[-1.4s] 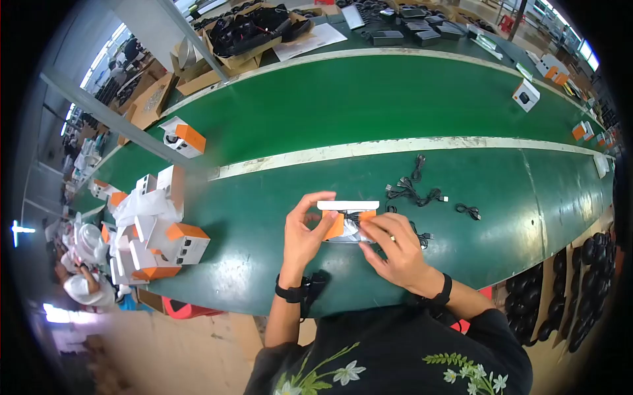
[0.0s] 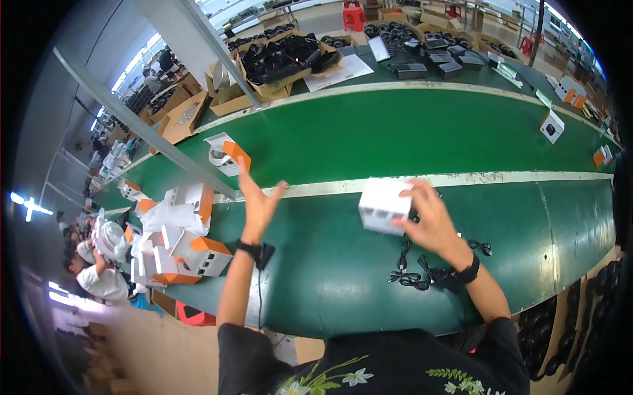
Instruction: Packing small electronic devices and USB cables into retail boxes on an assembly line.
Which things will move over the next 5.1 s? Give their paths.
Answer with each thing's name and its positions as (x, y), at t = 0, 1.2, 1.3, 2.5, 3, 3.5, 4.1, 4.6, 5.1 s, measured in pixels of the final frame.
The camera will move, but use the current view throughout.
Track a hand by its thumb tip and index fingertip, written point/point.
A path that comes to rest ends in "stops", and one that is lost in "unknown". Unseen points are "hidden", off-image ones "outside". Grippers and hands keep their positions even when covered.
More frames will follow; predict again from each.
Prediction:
white and orange retail box: (385, 205) (507, 142) stops
white and orange retail box: (230, 157) (362, 251) (362, 250) (364, 250) (373, 260) (375, 256) (463, 141) (493, 132) (493, 132)
coiled black USB cable: hidden (449, 237) (445, 238) (362, 245) hidden hidden hidden hidden hidden
left hand: (288, 185)/(244, 159) (357, 245)/(327, 210) (356, 243)/(327, 210) (345, 249)/(337, 212) (355, 272)/(356, 252) (355, 278)/(365, 260) (347, 237)/(355, 223) (337, 203)/(356, 198) (342, 202)/(359, 197)
right hand: (399, 218)/(406, 193) (448, 240)/(446, 234) (444, 243)/(442, 236) (366, 259)/(363, 241) (374, 279)/(376, 266) (385, 273)/(385, 258) (445, 149)/(462, 134) (501, 189)/(501, 186) (502, 185)/(500, 182)

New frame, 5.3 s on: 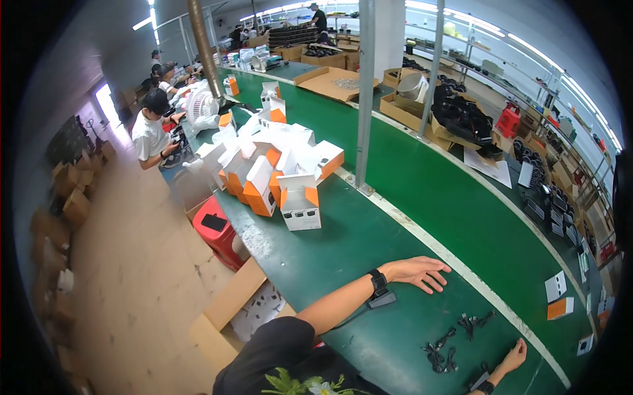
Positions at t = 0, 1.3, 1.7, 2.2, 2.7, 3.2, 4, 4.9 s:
left hand: (443, 265)/(451, 271) (440, 269)/(447, 267) (437, 270)/(445, 267) (437, 270)/(444, 268) (438, 271)/(444, 268) (437, 271)/(444, 267) (434, 260)/(442, 260) (420, 256)/(427, 247)

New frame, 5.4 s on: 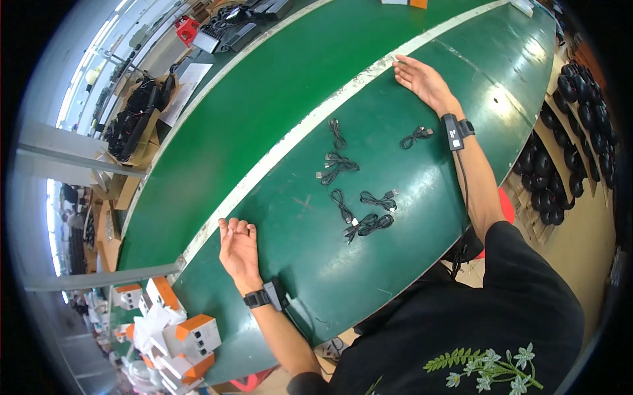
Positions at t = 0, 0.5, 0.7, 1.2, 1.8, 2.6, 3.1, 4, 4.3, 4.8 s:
left hand: (232, 233)/(223, 222) (242, 233)/(233, 223) (244, 223)/(236, 216) (246, 225)/(236, 218) (242, 227)/(234, 220) (243, 230)/(235, 224) (246, 228)/(237, 220) stops
right hand: (407, 60)/(394, 59) (419, 63)/(407, 60) (426, 58)/(414, 55) (424, 58)/(413, 54) (409, 63)/(399, 62) (396, 71)/(405, 82) stops

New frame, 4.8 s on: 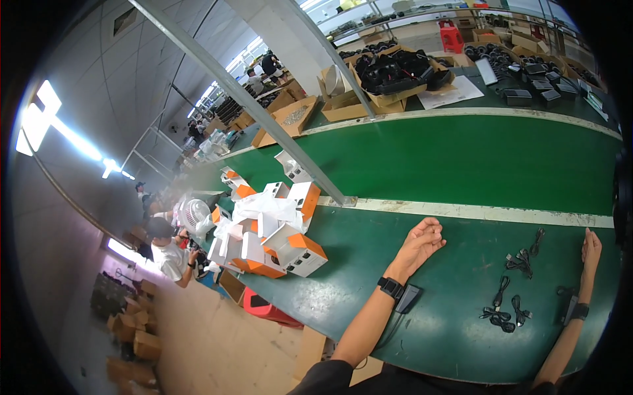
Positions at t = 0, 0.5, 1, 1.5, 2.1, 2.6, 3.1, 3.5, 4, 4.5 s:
left hand: (441, 234)/(439, 223) (441, 234)/(440, 225) (441, 234)/(439, 226) (425, 235)/(436, 219) outside (299, 255)/(364, 135) (339, 234)/(365, 196) (412, 202)/(476, 191) (510, 235)/(521, 221) (530, 232)/(538, 227)

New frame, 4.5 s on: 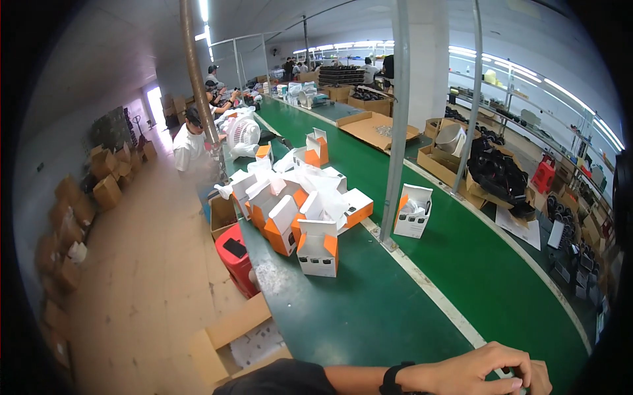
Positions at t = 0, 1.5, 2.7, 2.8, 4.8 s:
left hand: (525, 385)/(527, 384) outside outside outside outside
right hand: (519, 375)/(526, 364) (520, 394)/(525, 390) outside outside outside/(526, 389)

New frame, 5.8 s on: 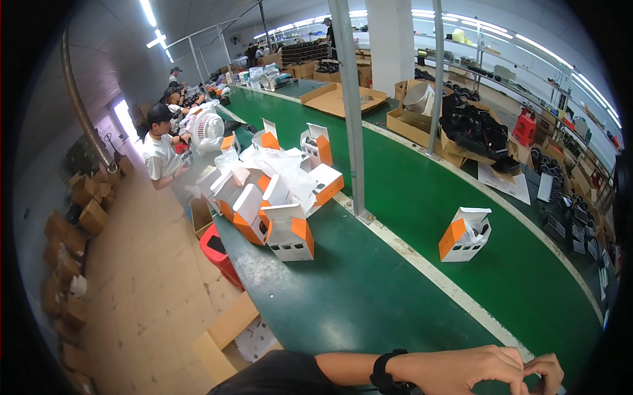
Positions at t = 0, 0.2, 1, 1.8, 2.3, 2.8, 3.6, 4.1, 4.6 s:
white and orange retail box: (464, 236) (464, 236) (464, 236) (425, 299) (445, 305) (435, 305) (440, 307) (439, 315) (440, 310)
coiled black USB cable: hidden hidden (520, 364) (491, 352) (473, 357) (435, 364) (432, 304) hidden hidden
left hand: outside outside (474, 268)/(467, 228) (424, 325)/(430, 290) (443, 319)/(434, 286) (432, 314)/(425, 282) (429, 305)/(431, 285) (419, 308)/(431, 294) (431, 305)/(439, 291)
right hand: (522, 377)/(530, 369) (521, 378)/(528, 373) (524, 367)/(533, 364) (493, 357)/(503, 347) (500, 353)/(509, 350) (438, 372)/(446, 350) (441, 317)/(442, 311) (420, 334)/(427, 321) (436, 338)/(440, 317)

